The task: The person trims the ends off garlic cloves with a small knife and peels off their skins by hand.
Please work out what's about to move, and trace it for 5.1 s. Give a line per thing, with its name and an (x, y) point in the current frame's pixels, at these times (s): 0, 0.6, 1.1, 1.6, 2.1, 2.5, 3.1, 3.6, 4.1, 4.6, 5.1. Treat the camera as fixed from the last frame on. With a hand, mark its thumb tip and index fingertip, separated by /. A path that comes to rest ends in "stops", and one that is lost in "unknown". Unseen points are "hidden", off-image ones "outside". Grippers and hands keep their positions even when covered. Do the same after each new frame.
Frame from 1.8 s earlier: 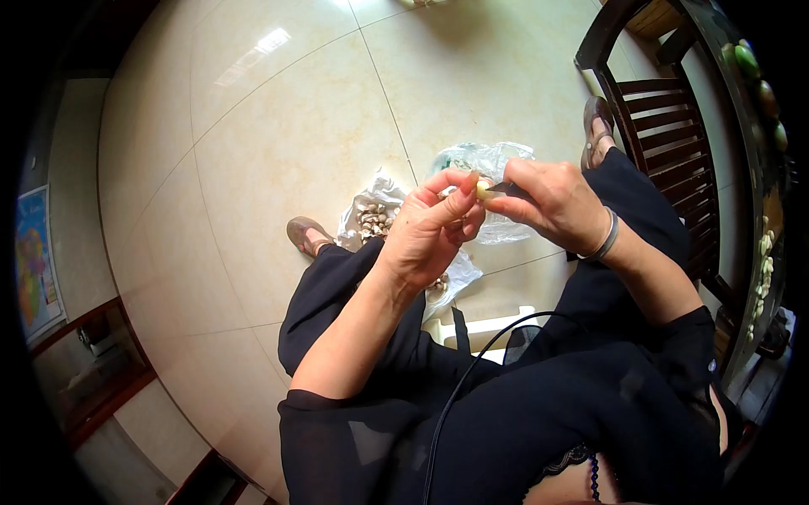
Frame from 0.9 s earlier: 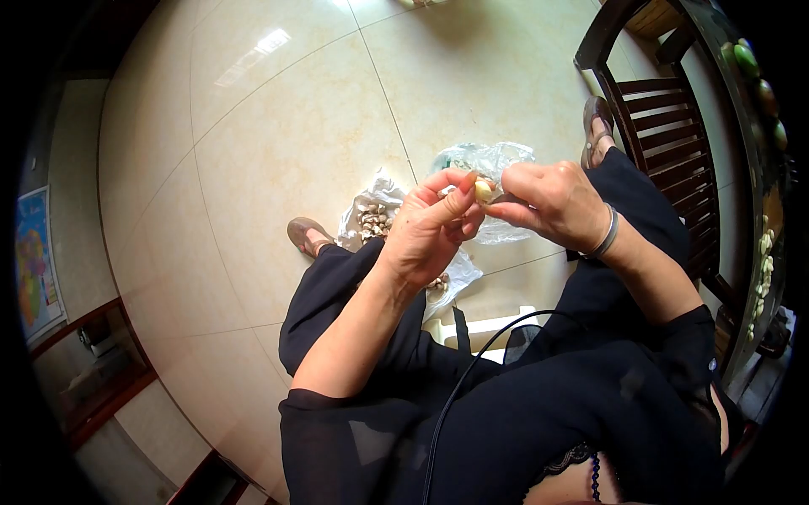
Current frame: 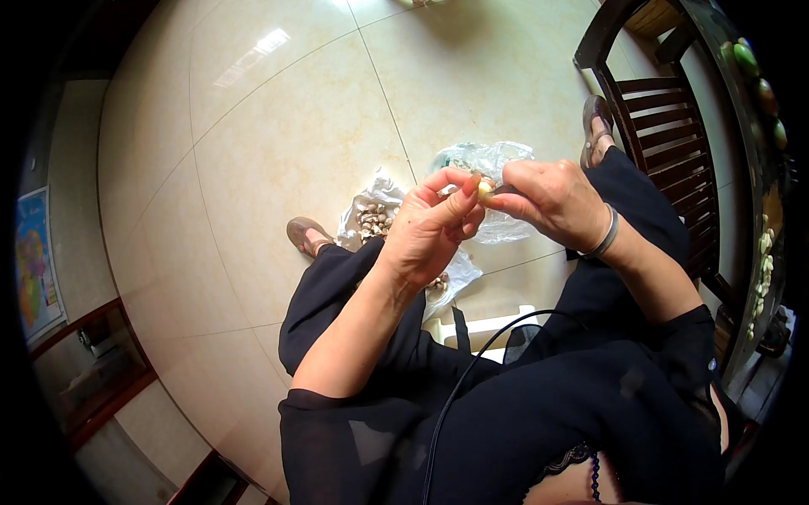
small black-handled knife: (508, 189) (507, 193) (506, 197) (510, 191) (531, 167) (534, 167) (782, 231) (637, 150) (506, 183) (508, 175) (495, 203)
pale yellow garlic clove: (485, 188) (485, 188) (475, 183) (461, 175) (487, 184) (514, 171) (768, 226) hidden hidden hidden hidden
left hand: (467, 187)/(475, 182) (469, 184)/(478, 180) (455, 172)/(475, 174) (444, 167)/(469, 176) (470, 184)/(480, 178) (464, 172)/(478, 182) (463, 182)/(479, 190) (465, 190)/(480, 201) (470, 215)/(468, 188) (442, 173)/(480, 197) (433, 172)/(478, 186)
right hand: (493, 207)/(518, 192) (493, 208)/(515, 193) (491, 212)/(514, 192) (497, 214)/(515, 190) (500, 193)/(499, 149) (513, 181)/(526, 138) (771, 226)/(782, 225) (644, 169)/(630, 162) (500, 193)/(511, 186) (486, 192)/(495, 177) (477, 217)/(477, 203)

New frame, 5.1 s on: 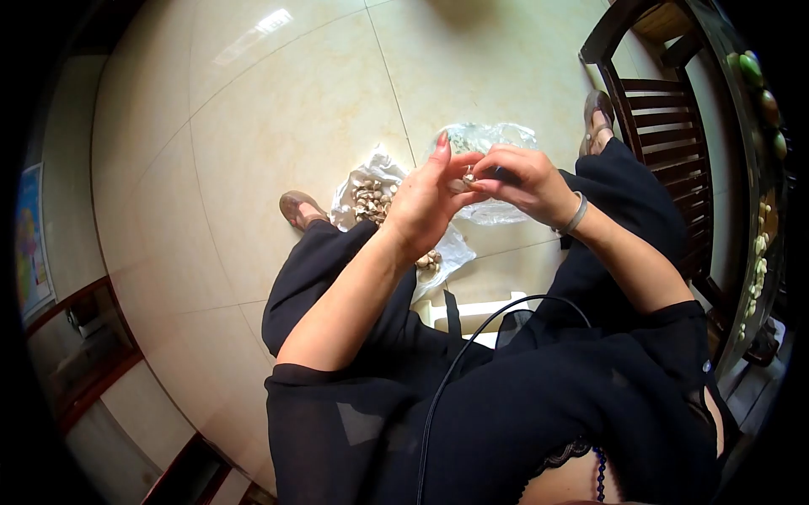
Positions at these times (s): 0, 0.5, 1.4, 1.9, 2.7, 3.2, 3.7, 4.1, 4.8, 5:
small black-handled knife: (501, 174) (516, 158) (499, 169) (496, 169) (503, 182) (505, 179) (500, 170) (499, 174) stops
small brownish garlic clove: (468, 179) (474, 176) (479, 171) (479, 176) (486, 183) (484, 187) (483, 175) (482, 177) (477, 178) (473, 178)
left hand: (440, 139)/(484, 157) (467, 168)/(470, 168) (464, 158)/(476, 160) (469, 163)/(482, 164) (486, 175)/(490, 172) (484, 170)/(492, 169) (492, 172)/(494, 168) (495, 173)/(493, 175) (483, 165)/(487, 181) (481, 163)/(487, 179)
right hand: (482, 187)/(482, 173) (485, 184)/(481, 170) (484, 185)/(497, 172) (485, 185)/(501, 176) (483, 204)/(503, 179) (484, 200)/(510, 175) (490, 186)/(511, 178) (489, 189)/(513, 181) (482, 193)/(515, 172) (481, 192)/(515, 170)

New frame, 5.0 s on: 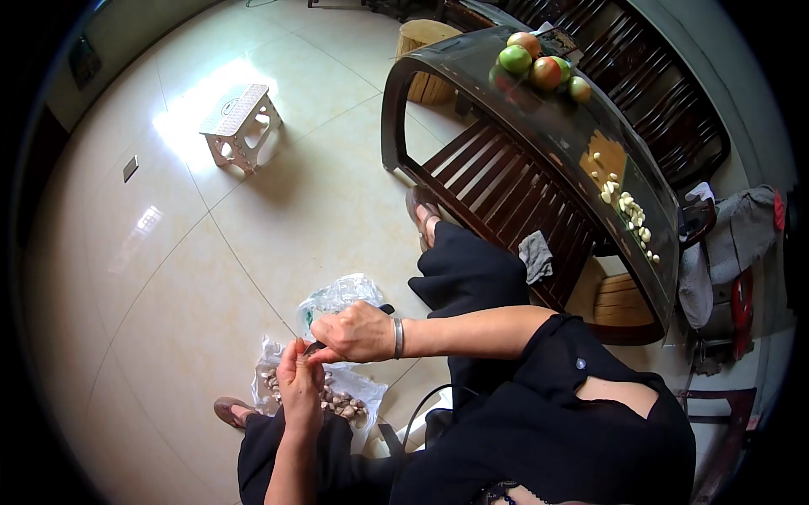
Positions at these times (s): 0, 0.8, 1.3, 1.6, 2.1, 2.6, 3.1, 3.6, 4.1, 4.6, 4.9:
small black-handled knife: (317, 346) (317, 338) (319, 339) (322, 346) (331, 335) (328, 335) (324, 336) (323, 339) (320, 339) (317, 329) (318, 327)
small brownish garlic clove: (305, 357) hidden hidden (306, 353) (298, 343) (313, 346) (313, 346) (314, 348) (308, 343) (307, 333) (306, 334)
left hand: (303, 346)/(314, 354) (303, 348)/(312, 356) (304, 347)/(317, 354) (300, 345)/(315, 358) (289, 343)/(307, 334) (299, 355)/(301, 340) (302, 351)/(306, 339) (303, 351)/(304, 341) (304, 350)/(303, 341) (303, 345)/(301, 336) (303, 344)/(302, 333)
right hand: (314, 364)/(333, 333) (312, 353)/(336, 333) (312, 354)/(333, 332) (315, 361)/(335, 335) (323, 347)/(335, 331) (318, 359)/(329, 333) (316, 354)/(322, 338) (317, 359)/(313, 340) (314, 355)/(319, 339) (311, 342)/(334, 326) (311, 340)/(333, 322)

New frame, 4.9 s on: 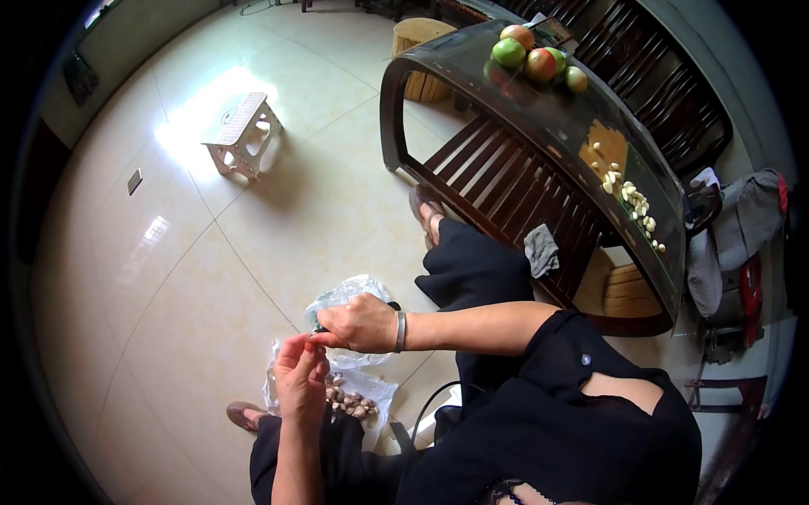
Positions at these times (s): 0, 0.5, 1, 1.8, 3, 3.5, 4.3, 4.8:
small black-handled knife: (322, 330) (323, 338) (330, 332) (341, 320) stops
small brownish garlic clove: (311, 337) (308, 339) (309, 334) (314, 342) (314, 345) (312, 343) (334, 348) (320, 355)
left hand: (308, 347)/(307, 336) (303, 343)/(303, 333) (297, 342)/(298, 330) (313, 352)/(308, 339) (303, 351)/(308, 337) (304, 352)/(310, 339) (330, 350)/(335, 343) (308, 350)/(325, 339)
right hand: (316, 343)/(337, 324) (316, 352)/(335, 331) (322, 341)/(330, 331) (320, 340)/(317, 330) (321, 336)/(319, 332) (323, 335)/(319, 332) (340, 344)/(344, 340) (329, 340)/(331, 334)

